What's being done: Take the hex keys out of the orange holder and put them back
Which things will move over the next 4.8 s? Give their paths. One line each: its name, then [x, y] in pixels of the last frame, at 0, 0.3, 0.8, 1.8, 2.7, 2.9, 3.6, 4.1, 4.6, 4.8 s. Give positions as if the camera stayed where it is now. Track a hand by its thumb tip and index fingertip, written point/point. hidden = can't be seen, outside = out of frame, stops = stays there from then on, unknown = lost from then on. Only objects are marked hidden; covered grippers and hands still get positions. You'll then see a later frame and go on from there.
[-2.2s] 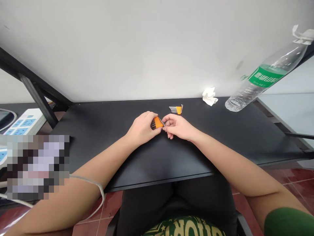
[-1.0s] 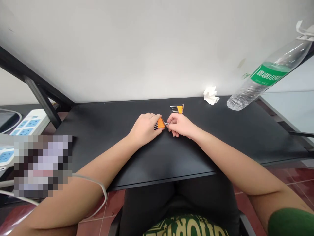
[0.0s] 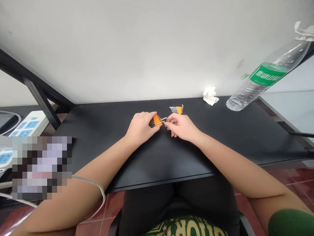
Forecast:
largest silver hex key: [160, 123] [163, 122] [167, 121] [168, 127] stops
large silver hex key: hidden hidden hidden [169, 119] hidden hidden [169, 125] stops
medium silver hex key: hidden hidden hidden hidden [164, 120] [165, 121] [173, 120] [169, 123] stops
left hand: [159, 124]/[157, 114] [159, 125]/[159, 115] [157, 124]/[157, 117] [160, 124]/[161, 116] [161, 125]/[161, 115] [161, 124]/[163, 115] [158, 123]/[157, 114] [159, 124]/[159, 115] [161, 126]/[164, 118] [162, 126]/[163, 118]
right hand: [166, 123]/[169, 125] [163, 129]/[167, 132] [176, 123]/[172, 121] [174, 121]/[173, 119] [166, 125]/[166, 121] [164, 125]/[165, 121] [179, 121]/[180, 121] [175, 127]/[173, 126] [166, 126]/[163, 120] [169, 125]/[166, 120]

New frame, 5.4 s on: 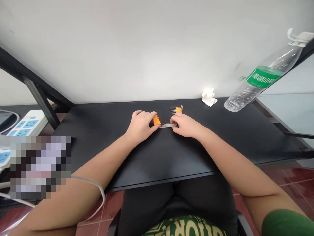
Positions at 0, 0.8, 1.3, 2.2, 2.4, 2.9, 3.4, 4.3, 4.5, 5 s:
orange hex key holder: [156, 121] [163, 125] [163, 125] [156, 120] stops
left hand: [158, 125]/[158, 115] [163, 128]/[164, 122] [163, 127]/[164, 122] [159, 125]/[157, 118] [159, 124]/[156, 116] stops
right hand: [174, 128]/[173, 126] [167, 126]/[166, 122] [163, 120]/[164, 124] [179, 114]/[177, 117] [178, 118]/[177, 120] [183, 120]/[182, 121] [181, 117]/[179, 120] [172, 128]/[173, 127] [172, 129]/[173, 128] [173, 129]/[173, 130]

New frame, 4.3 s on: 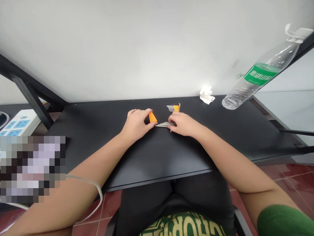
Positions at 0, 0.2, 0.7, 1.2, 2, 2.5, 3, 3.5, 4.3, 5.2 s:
largest silver hex key: [164, 127] [164, 128] [164, 128] [165, 122] [165, 118] [165, 120] [166, 117] [158, 126] [156, 126] [155, 125]
right hand: [169, 127]/[171, 125] [169, 127]/[170, 126] [171, 127]/[170, 129] [173, 122]/[172, 124] [174, 118]/[171, 123] [174, 117]/[171, 121] [176, 115]/[172, 119] [166, 126]/[166, 128] [157, 125]/[157, 124] [169, 120]/[166, 123]

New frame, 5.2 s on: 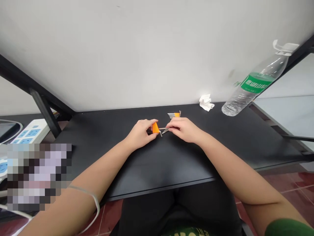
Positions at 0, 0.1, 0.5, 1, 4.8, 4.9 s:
largest silver hex key: [158, 133] [158, 133] [157, 133] [158, 135] [149, 135] [149, 135]
large silver hex key: [164, 128] [164, 129] [164, 128] [158, 133] [148, 133] [148, 133]
right hand: [170, 128]/[168, 131] [170, 128]/[167, 131] [171, 127]/[166, 131] [166, 135]/[162, 131] [177, 134]/[175, 134] [175, 134]/[173, 134]

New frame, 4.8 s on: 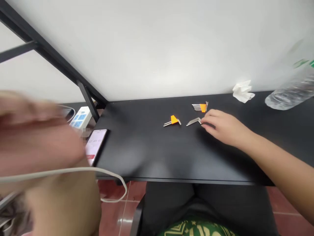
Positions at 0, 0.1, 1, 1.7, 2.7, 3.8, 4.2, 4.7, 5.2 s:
orange hex key holder: [174, 119] [174, 119] [177, 115] [180, 118] [172, 115] [178, 119] [180, 121] [184, 122] [175, 118]
largest silver hex key: [173, 123] [173, 123] [178, 119] [180, 122] [173, 119] [178, 123] [181, 124] [184, 126] [175, 122]
large silver hex key: [172, 121] [172, 121] [177, 118] [179, 120] hidden hidden hidden [183, 124] [175, 120]
medium silver hex key: [194, 123] [194, 123] [186, 116] [186, 118] [173, 116] hidden hidden hidden [174, 119]
medium-small silver hex key: hidden hidden hidden hidden [192, 120] [183, 117] [185, 119] [185, 120] [175, 117]
right hand: [204, 124]/[201, 125] [200, 124]/[199, 125] [195, 115]/[191, 118] [195, 117]/[188, 120] [197, 121]/[195, 122] [191, 121]/[183, 121] [192, 120]/[186, 123] [188, 120]/[190, 119] [200, 116]/[200, 120]

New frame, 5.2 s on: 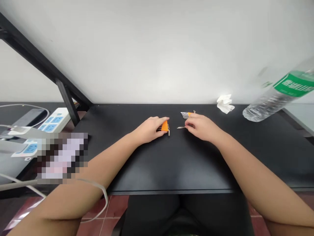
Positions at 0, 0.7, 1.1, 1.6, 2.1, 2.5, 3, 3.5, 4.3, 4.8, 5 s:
orange hex key holder: [165, 127] [164, 124] [164, 124] [169, 128] [171, 132] [172, 132] [167, 128] [168, 129] [170, 131] [171, 133] [173, 135]
largest silver hex key: [164, 130] [164, 128] [164, 128] [168, 133] [171, 136] [172, 137] [167, 132] [167, 133] [169, 136] [170, 137] [172, 139]
large silver hex key: [164, 128] [163, 127] [163, 127] [168, 131] [171, 134] [171, 135] [166, 130] [166, 131] hidden hidden hidden
medium silver hex key: [164, 127] hidden hidden [168, 130] [170, 131] [171, 133] [166, 129] [166, 129] hidden hidden hidden
small silver hex key: [182, 128] [182, 128] [182, 129] [175, 126] [174, 128] [174, 129] [167, 126] [168, 126] hidden hidden hidden
thin silver hex key: hidden hidden [182, 125] [182, 125] [182, 125] [182, 125] [182, 125] [183, 128] [176, 126] [174, 128] [175, 130]
left hand: [165, 132]/[170, 119] [166, 130]/[166, 117] [165, 129]/[167, 122] [170, 134]/[172, 123] [172, 137]/[175, 127] [173, 138]/[176, 129] [169, 134]/[171, 123] [168, 134]/[172, 122] [170, 137]/[174, 125] [171, 138]/[175, 127] [173, 140]/[178, 129]
right hand: [188, 126]/[188, 129] [188, 128]/[187, 130] [188, 131]/[189, 134] [182, 127]/[179, 129] [180, 131]/[175, 133] [179, 131]/[177, 129] [188, 127]/[187, 129] [189, 131]/[189, 133] [183, 128]/[181, 132] [179, 131]/[175, 135] [175, 129]/[178, 130]

